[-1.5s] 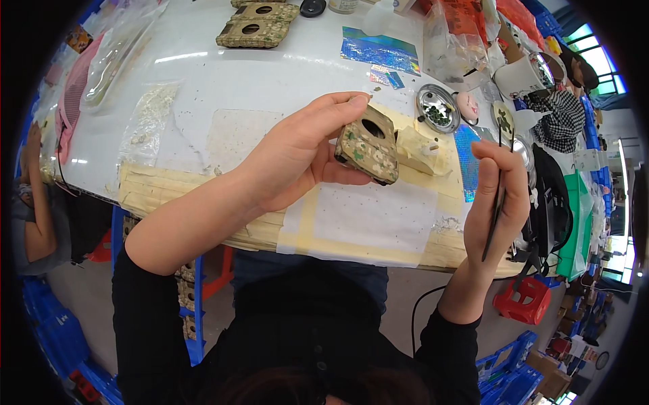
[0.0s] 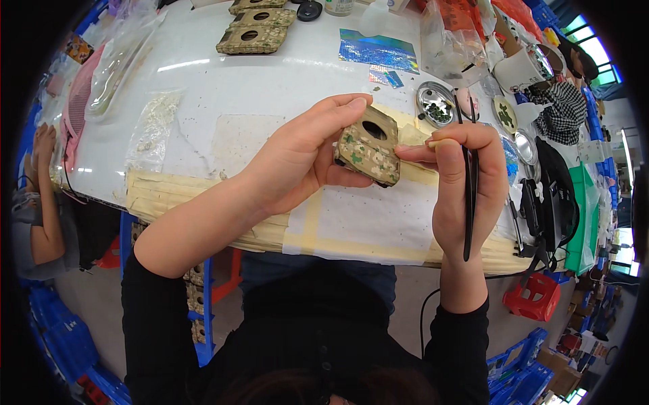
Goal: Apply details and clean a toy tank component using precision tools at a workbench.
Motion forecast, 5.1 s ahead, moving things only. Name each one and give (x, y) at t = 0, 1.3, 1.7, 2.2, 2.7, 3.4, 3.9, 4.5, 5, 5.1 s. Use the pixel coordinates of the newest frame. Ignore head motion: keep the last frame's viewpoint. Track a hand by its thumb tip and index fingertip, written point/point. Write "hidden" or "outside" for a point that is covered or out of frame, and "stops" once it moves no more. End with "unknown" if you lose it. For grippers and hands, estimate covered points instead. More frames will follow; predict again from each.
black tweezers: (471, 182) (475, 244) (466, 223) (465, 210) (464, 241) (455, 246) (455, 245) (509, 198) (484, 156) (482, 157)
right hand: (442, 141)/(439, 139) (452, 235)/(458, 221) (439, 218)/(438, 207) (445, 206)/(443, 204) (445, 237)/(444, 236) (435, 235)/(436, 240) (439, 234)/(436, 239) (494, 185)/(490, 180) (453, 143)/(445, 141) (445, 143)/(441, 142)

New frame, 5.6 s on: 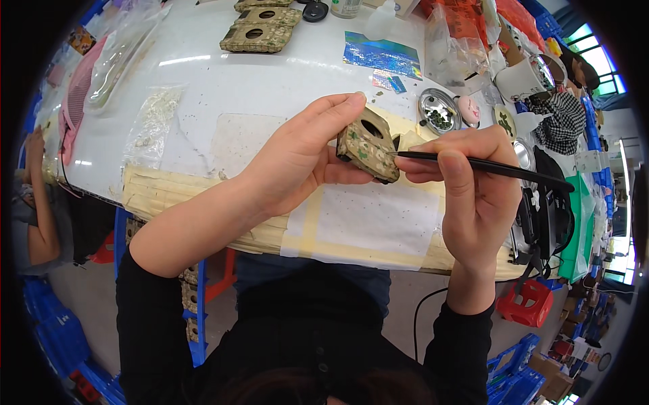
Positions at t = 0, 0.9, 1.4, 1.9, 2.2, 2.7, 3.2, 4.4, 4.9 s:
camouflage toy tank hull: (367, 144) (367, 145) (367, 143) (358, 132) (358, 133) (354, 133) (362, 139) (367, 149) (367, 149)
black tweezers: (483, 166) (483, 171) (494, 170) (300, 341) (308, 327) (336, 294) (458, 248) hidden (465, 178)
left hand: (352, 92)/(373, 104) (353, 92)/(372, 103) (352, 91)/(374, 106) (340, 88)/(367, 106) (338, 87)/(368, 105) (335, 88)/(364, 103) (342, 89)/(372, 107) (350, 95)/(377, 110) unknown
right hand: (438, 152)/(439, 153) (430, 156)/(433, 152) (476, 159)/(462, 142) outside/(272, 399) outside/(262, 360) outside/(301, 342) (517, 342)/(447, 238) unknown

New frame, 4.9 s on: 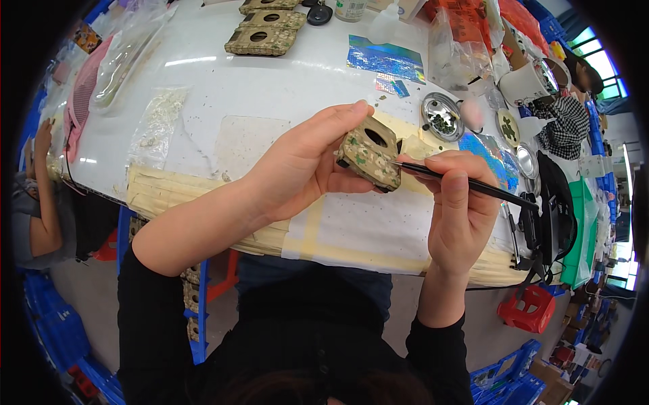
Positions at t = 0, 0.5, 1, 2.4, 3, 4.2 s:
camouflage toy tank hull: (369, 153) (369, 153) (369, 154) (362, 140) (367, 153) (367, 151)
black tweezers: (465, 182) (465, 182) hidden (460, 188) (482, 197) (505, 202)
small wooden applicator pick: hidden hidden hidden (434, 153) (444, 162) (480, 156)

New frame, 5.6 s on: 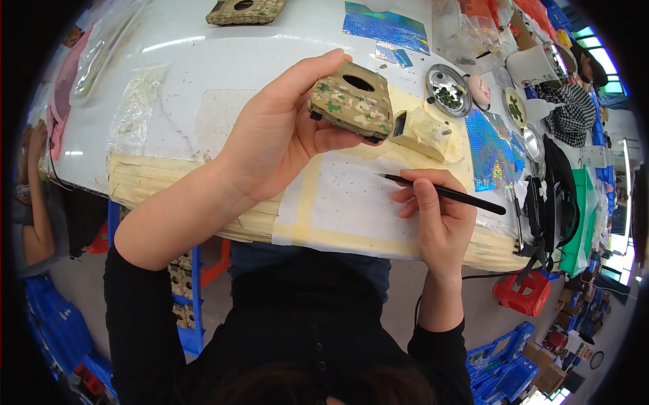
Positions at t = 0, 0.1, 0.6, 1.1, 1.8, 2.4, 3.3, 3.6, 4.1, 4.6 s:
camouflage toy tank hull: (352, 99) (351, 99) (352, 101) (352, 101) (352, 101) (355, 111) (359, 118) stops
black tweezers: (444, 191) (442, 191) (440, 191) (446, 193) (455, 195) (508, 142) (500, 145) stops
left hand: (326, 53)/(362, 65) (325, 54)/(364, 66) (326, 55)/(365, 65) (327, 56)/(367, 66) (330, 54)/(367, 67) (338, 61)/(379, 89) (342, 65)/(384, 95) (341, 64)/(383, 95) unknown

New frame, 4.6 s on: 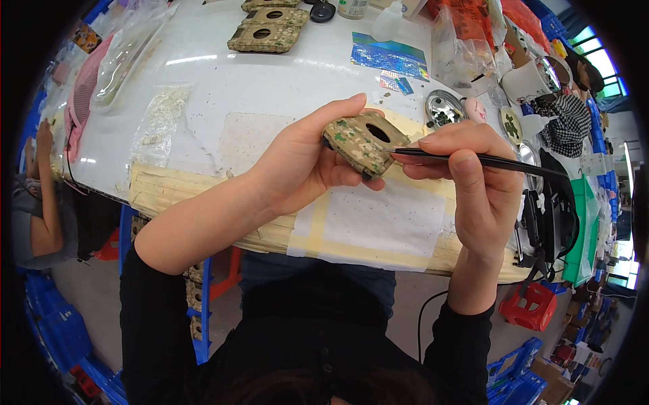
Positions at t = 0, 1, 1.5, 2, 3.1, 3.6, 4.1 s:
camouflage toy tank hull: (366, 144) (363, 144) (347, 111) (243, 115) (235, 117) stops
camouflage toy tank hull: (264, 38) (264, 38) (264, 38) (264, 38) (265, 37) (306, 43) (395, 79)
black tweezers: (481, 160) (479, 160) (535, 192) (514, 259) (503, 241) (505, 254) (508, 259)
left hand: (351, 96)/(388, 122) (350, 97)/(386, 123) (325, 70)/(361, 88) (233, 99)/(237, 78) (249, 53)/(257, 33) (293, 65)/(298, 25) (390, 116)/(368, 25)

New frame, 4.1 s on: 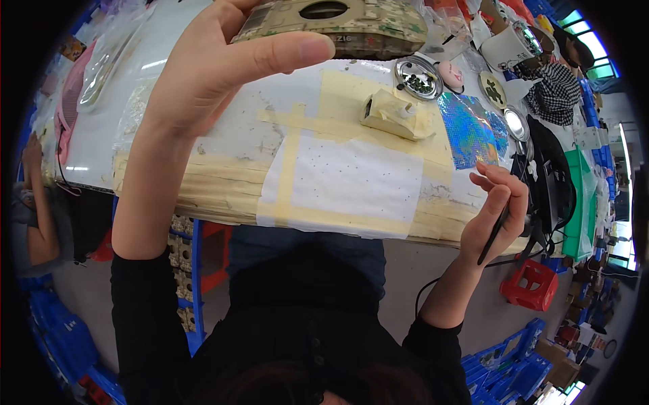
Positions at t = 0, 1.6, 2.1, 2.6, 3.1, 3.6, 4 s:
camouflage toy tank hull: (330, 26) (340, 92) (342, 96) (343, 95) (327, 75) (321, 71) (320, 70)
black tweezers: (498, 221) (461, 131) (453, 129) (463, 130) (451, 141) (428, 197) (403, 177)
small wooden applicator pick: (409, 107) (410, 94) (396, 97) (411, 96) (416, 102) (409, 111) (409, 111)
left hand: (324, 57)/outside (311, 61)/(340, 61) (315, 65)/(342, 64) (315, 63)/(340, 63) (293, 49)/(326, 48) (291, 43)/(328, 42) (290, 42)/(328, 43)
right hand: (505, 184)/(489, 170) (417, 96)/(422, 87) (404, 101)/(410, 96) (432, 95)/(431, 94) (424, 109)/(436, 105) (385, 196)/(429, 144) (366, 181)/(370, 171)

